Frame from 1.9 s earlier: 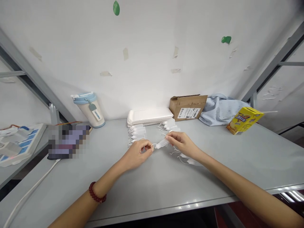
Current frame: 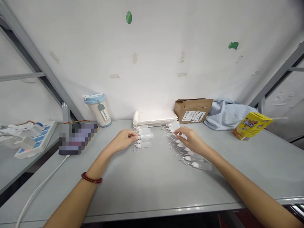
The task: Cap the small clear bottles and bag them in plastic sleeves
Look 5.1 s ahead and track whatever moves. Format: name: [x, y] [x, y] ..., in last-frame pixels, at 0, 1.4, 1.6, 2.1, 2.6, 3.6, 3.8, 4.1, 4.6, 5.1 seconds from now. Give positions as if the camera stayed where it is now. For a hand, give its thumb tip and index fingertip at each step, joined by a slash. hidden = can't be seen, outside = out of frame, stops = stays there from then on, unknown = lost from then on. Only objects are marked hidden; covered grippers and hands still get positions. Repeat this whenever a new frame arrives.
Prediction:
small clear bottle with white tip: [182, 141] [182, 141] [182, 141] [181, 139] [178, 141] [178, 133] [179, 132] [175, 136] [172, 137] [171, 139]
small clear bottle with white tip: [201, 166] [201, 166] [201, 166] [201, 166] [201, 166] [208, 183] [198, 167] [195, 168] stops
left hand: [138, 137]/[137, 142] [145, 147]/[143, 144] [146, 148]/[143, 144] [149, 141]/[144, 144] [153, 144]/[150, 148] [206, 190]/[201, 182] [195, 173]/[192, 166] [161, 140]/[161, 142] [161, 139]/[161, 145] [160, 138]/[160, 144]
right hand: [176, 135]/[174, 136] [187, 139]/[185, 139] [186, 140]/[184, 140] [183, 141]/[180, 140] [179, 142]/[175, 140] [178, 134]/[174, 131] [179, 134]/[175, 130] [176, 137]/[171, 133] [175, 138]/[170, 135] [174, 141]/[169, 138]

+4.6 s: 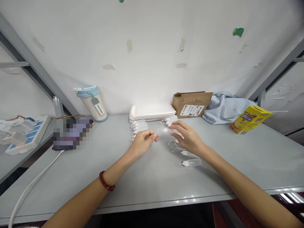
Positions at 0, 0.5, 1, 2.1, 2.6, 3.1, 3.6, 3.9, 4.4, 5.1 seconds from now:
small clear bottle with white tip: [169, 131] [168, 134] [168, 133] [166, 138] [165, 138] [166, 137] [143, 132] [142, 134] [141, 135] hidden
left hand: [158, 133]/[158, 139] [157, 132]/[157, 139] [156, 132]/[156, 138] [156, 136]/[155, 144] [156, 136]/[155, 145] [155, 133]/[157, 136] [137, 132]/[134, 136] [135, 134]/[132, 138] [135, 135]/[132, 139] [145, 133]/[144, 138]
right hand: [172, 133]/[167, 129] [171, 136]/[166, 133] [171, 136]/[166, 133] [169, 141]/[165, 140] [169, 141]/[164, 139] [167, 136]/[163, 140] [167, 133]/[167, 136] [169, 132]/[168, 135] [177, 125]/[175, 127] [181, 132]/[179, 132]

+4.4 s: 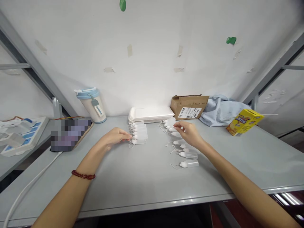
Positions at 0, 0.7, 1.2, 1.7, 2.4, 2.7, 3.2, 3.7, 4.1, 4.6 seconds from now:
small clear bottle with white tip: [177, 134] [179, 133] [177, 132] [165, 140] [164, 140] [164, 140] [164, 140] [164, 140] [165, 139] [162, 140]
left hand: [134, 137]/[131, 140] [144, 135]/[143, 139] [149, 137]/[149, 140] [150, 136]/[150, 143] [152, 138]/[151, 145] stops
right hand: [175, 127]/[173, 128] [179, 134]/[177, 134] [173, 133]/[171, 132] [166, 143]/[163, 140] [166, 144]/[163, 141] [165, 144]/[162, 141] [165, 144]/[163, 140] [165, 143]/[162, 140] stops

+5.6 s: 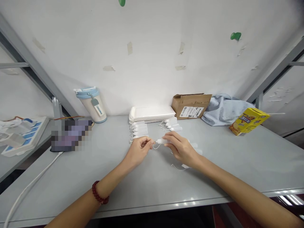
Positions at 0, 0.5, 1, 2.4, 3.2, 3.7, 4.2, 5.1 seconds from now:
small clear bottle with white tip: [163, 141] [163, 142] [162, 141] [164, 139] [141, 146] [141, 147] [142, 147] hidden
small clear bottle with white tip: hidden hidden hidden hidden [181, 143] [181, 143] [175, 138] [170, 142]
left hand: [155, 141]/[152, 149] [156, 141]/[153, 149] [154, 140]/[154, 148] [155, 141]/[154, 147] [136, 148]/[130, 154] [137, 147]/[128, 154] [145, 139]/[139, 149] [155, 141]/[155, 145]
right hand: [168, 143]/[162, 140] [167, 143]/[161, 140] [167, 144]/[161, 140] [168, 141]/[163, 138] [174, 136]/[173, 138] [180, 142]/[178, 139] [173, 141]/[173, 141] [167, 141]/[166, 149]

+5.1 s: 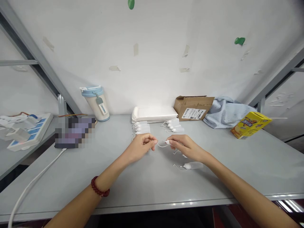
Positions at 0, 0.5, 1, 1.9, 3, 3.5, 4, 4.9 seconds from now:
small clear bottle with white tip: [172, 142] [170, 145] [170, 145] [169, 148] [169, 145] [168, 148] [169, 148] [172, 143]
left hand: [158, 141]/[158, 145] [161, 146]/[161, 146] [161, 145]/[160, 146] [159, 147]/[160, 150] [161, 141]/[159, 150] [162, 146]/[160, 154] [162, 146]/[161, 152] [149, 134]/[147, 140]
right hand: [170, 141]/[169, 149] [168, 144]/[164, 150] [168, 144]/[164, 150] [165, 148]/[162, 151] [167, 145]/[161, 147] [166, 148]/[161, 153] [166, 147]/[161, 152] [168, 142]/[165, 146]

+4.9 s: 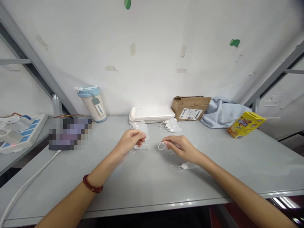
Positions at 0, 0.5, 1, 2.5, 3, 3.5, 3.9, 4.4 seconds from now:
small clear bottle with white tip: [170, 144] [166, 148] [165, 149] [158, 146] [144, 144] [144, 143] [143, 143] [142, 142]
left hand: [147, 134]/[145, 141] [159, 147]/[158, 152] [159, 149]/[157, 154] [152, 146]/[151, 151] [136, 141]/[132, 147] [136, 140]/[130, 146] [135, 141]/[128, 145] [134, 141]/[127, 145]
right hand: [166, 142]/[162, 146] [162, 148]/[159, 151] [161, 149]/[158, 153] [164, 147]/[160, 146] [177, 143]/[176, 141] [184, 143]/[184, 141] [186, 144]/[186, 142] [189, 147]/[187, 142]

